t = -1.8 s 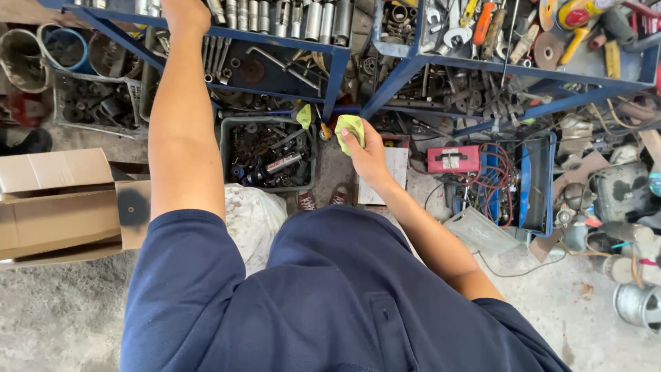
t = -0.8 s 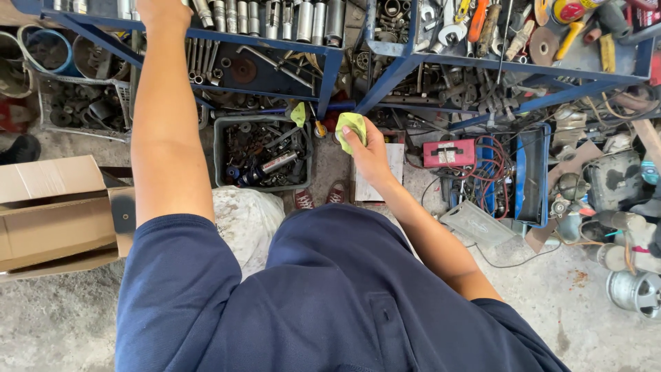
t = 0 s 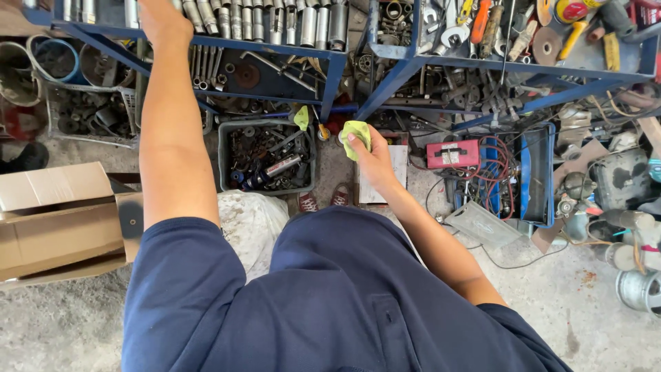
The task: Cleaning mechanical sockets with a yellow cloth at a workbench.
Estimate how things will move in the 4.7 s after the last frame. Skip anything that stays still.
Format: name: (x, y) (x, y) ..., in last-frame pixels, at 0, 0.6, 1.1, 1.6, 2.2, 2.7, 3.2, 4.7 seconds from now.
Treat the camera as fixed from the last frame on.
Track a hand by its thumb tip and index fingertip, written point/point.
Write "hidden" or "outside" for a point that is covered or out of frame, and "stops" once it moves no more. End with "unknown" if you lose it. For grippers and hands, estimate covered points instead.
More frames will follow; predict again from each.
yellow cloth: (354, 137) (355, 136) (360, 137) (365, 133) (329, 126) (320, 135) (328, 138) (339, 127)
chrome deep socket: hidden hidden (190, 10) (177, 12) hidden hidden hidden (336, 143)
left hand: (176, 18)/(160, 6) outside (207, 21)/(182, 19) (194, 8)/(194, 24) (316, 95)/(346, 106) (286, 104)/(333, 102) (301, 103)/(346, 103) (310, 114)/(346, 109)
right hand: (350, 135)/(346, 128) (354, 132)/(349, 128) (357, 134)/(353, 129) (366, 130)/(359, 125) (337, 147)/(332, 118) (330, 161)/(323, 126) (339, 161)/(330, 125) (345, 157)/(336, 125)

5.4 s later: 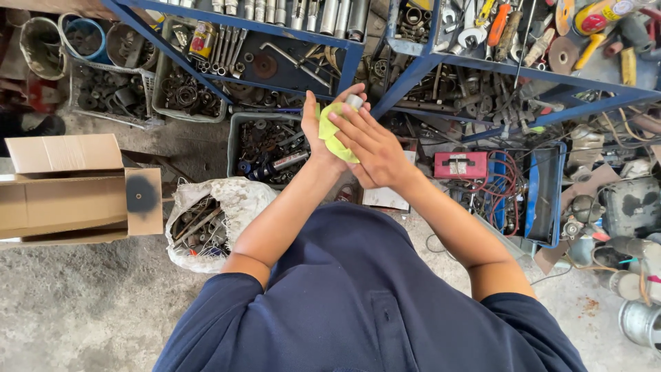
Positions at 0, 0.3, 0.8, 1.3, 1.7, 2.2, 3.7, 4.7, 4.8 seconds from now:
yellow cloth: (337, 132) (351, 112) (338, 128) (337, 129) (339, 136) (373, 108) (385, 103) (368, 104) (363, 114)
chrome deep socket: (352, 105) (352, 103) (353, 100) (350, 102) (351, 103) (344, 104) (366, 108) (373, 87) (374, 85)
left hand: (308, 90)/(361, 85) (328, 88)/(363, 73) (306, 92)/(352, 75) (297, 95)/(345, 80) (295, 93)/(348, 78) (300, 86)/(340, 70) (369, 139)/(362, 76) (355, 115)/(360, 85) (354, 115)/(360, 86)
right hand: (351, 153)/(338, 125) (360, 137)/(350, 109) (355, 146)/(342, 120) (355, 147)/(340, 121) (356, 153)/(341, 128) (394, 105)/(374, 96) (386, 126)/(384, 94) (374, 132)/(363, 95) (371, 137)/(360, 102)

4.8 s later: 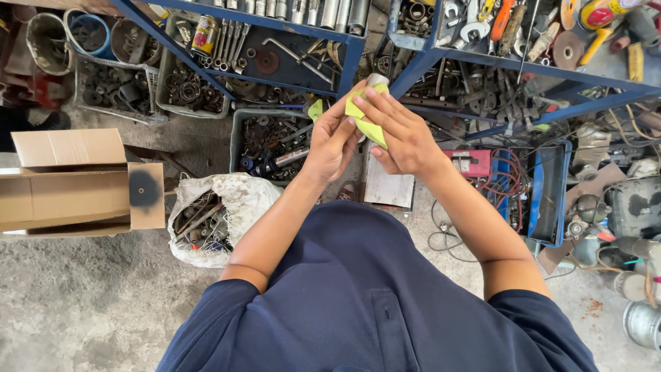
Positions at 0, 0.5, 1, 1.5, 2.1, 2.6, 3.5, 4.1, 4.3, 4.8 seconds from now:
yellow cloth: (365, 115) (359, 120) (358, 120) (355, 105) (358, 99) (364, 89) (352, 117) (355, 114) (348, 124) (340, 116)
left hand: (356, 116)/(362, 87) (356, 116)/(362, 87) (353, 110)/(361, 82) (352, 115)/(360, 92) (345, 108)/(358, 96) (347, 103)/(360, 83) (339, 110)/(354, 98) (341, 113)/(355, 102) (334, 110)/(356, 98) (335, 104)/(349, 95)
right hand: (372, 138)/(362, 103) (366, 147)/(362, 114) (365, 143)/(360, 111) (352, 141)/(359, 85) (359, 140)/(359, 86) (365, 132)/(364, 75) (362, 146)/(357, 103) (367, 129)/(367, 91) (357, 141)/(359, 113) (348, 138)/(352, 98)

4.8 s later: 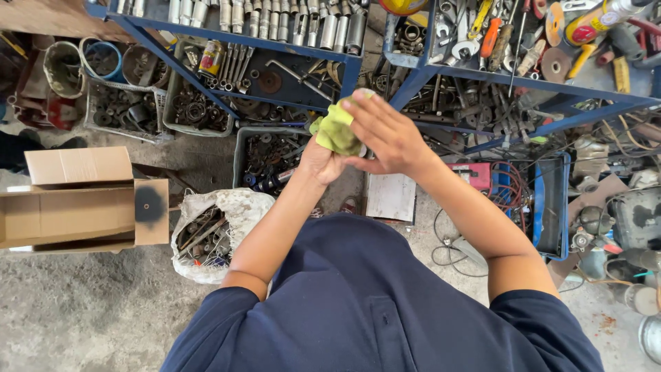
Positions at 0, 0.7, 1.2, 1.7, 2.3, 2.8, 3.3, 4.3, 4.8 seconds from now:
yellow cloth: (339, 127) (343, 126) (339, 138) (344, 134) (344, 129) (346, 131) (347, 139) (348, 141) (341, 134)
left hand: (335, 117)/(349, 109) (332, 114)/(351, 101) (337, 115)/(354, 108) (339, 122)/(357, 110) (337, 120)/(352, 112) (341, 121)/(354, 110) (348, 127)/(362, 112) (343, 122)/(359, 110) (343, 122)/(358, 110)
right hand: (347, 148)/(350, 110) (361, 131)/(356, 116) (353, 148)/(353, 130) (355, 152)/(354, 126) (348, 144)/(353, 114) (354, 143)/(355, 114) (353, 154)/(354, 122) (353, 157)/(355, 125) (349, 150)/(349, 123)

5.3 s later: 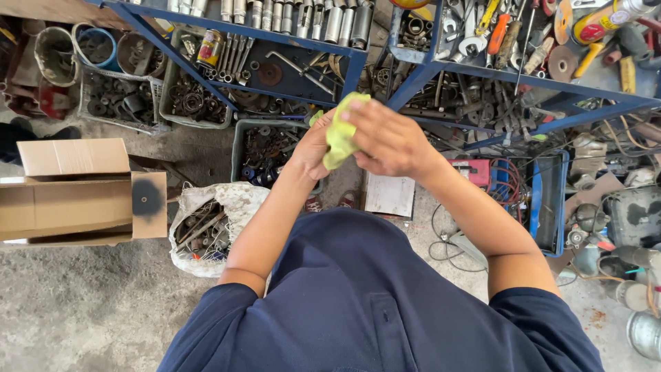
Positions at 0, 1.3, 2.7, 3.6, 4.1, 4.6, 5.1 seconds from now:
yellow cloth: (343, 130) (350, 133) (353, 120) (352, 127) (351, 124) stops
right hand: (353, 148)/(351, 128) (356, 150)/(354, 128) (355, 137)/(356, 105) (359, 141)/(351, 107) (357, 140)/(355, 98) (362, 141)/(355, 117) (359, 143)/(355, 122)

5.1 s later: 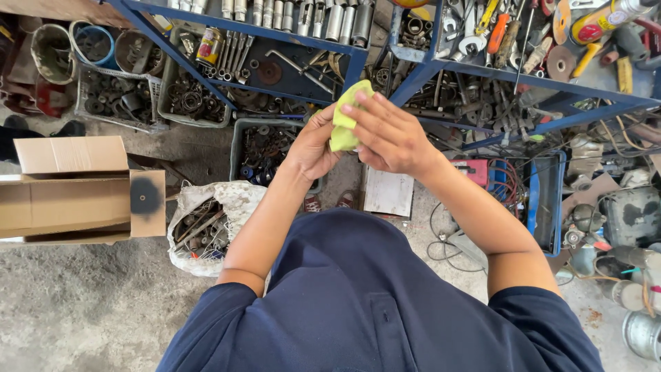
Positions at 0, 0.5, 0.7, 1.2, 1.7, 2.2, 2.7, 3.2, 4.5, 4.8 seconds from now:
yellow cloth: (347, 117) (340, 124) (347, 141) (351, 132) (352, 125) (354, 126) (355, 125) (351, 126) (340, 93) (343, 81)
left hand: (341, 117)/(353, 100) (342, 119)/(352, 104) (349, 126)/(359, 113) (344, 120)/(357, 102) (343, 119)/(358, 104) (344, 118)/(360, 103) (346, 115)/(361, 102) (344, 114)/(358, 99) (333, 82)/(349, 72) (338, 65)/(352, 56)
right hand: (357, 141)/(353, 120) (356, 147)/(344, 122) (355, 151)/(345, 127) (357, 145)/(353, 113) (351, 149)/(352, 111) (352, 145)/(354, 107) (354, 141)/(352, 103) (356, 138)/(351, 104) (351, 98)/(342, 68) (350, 83)/(342, 53)

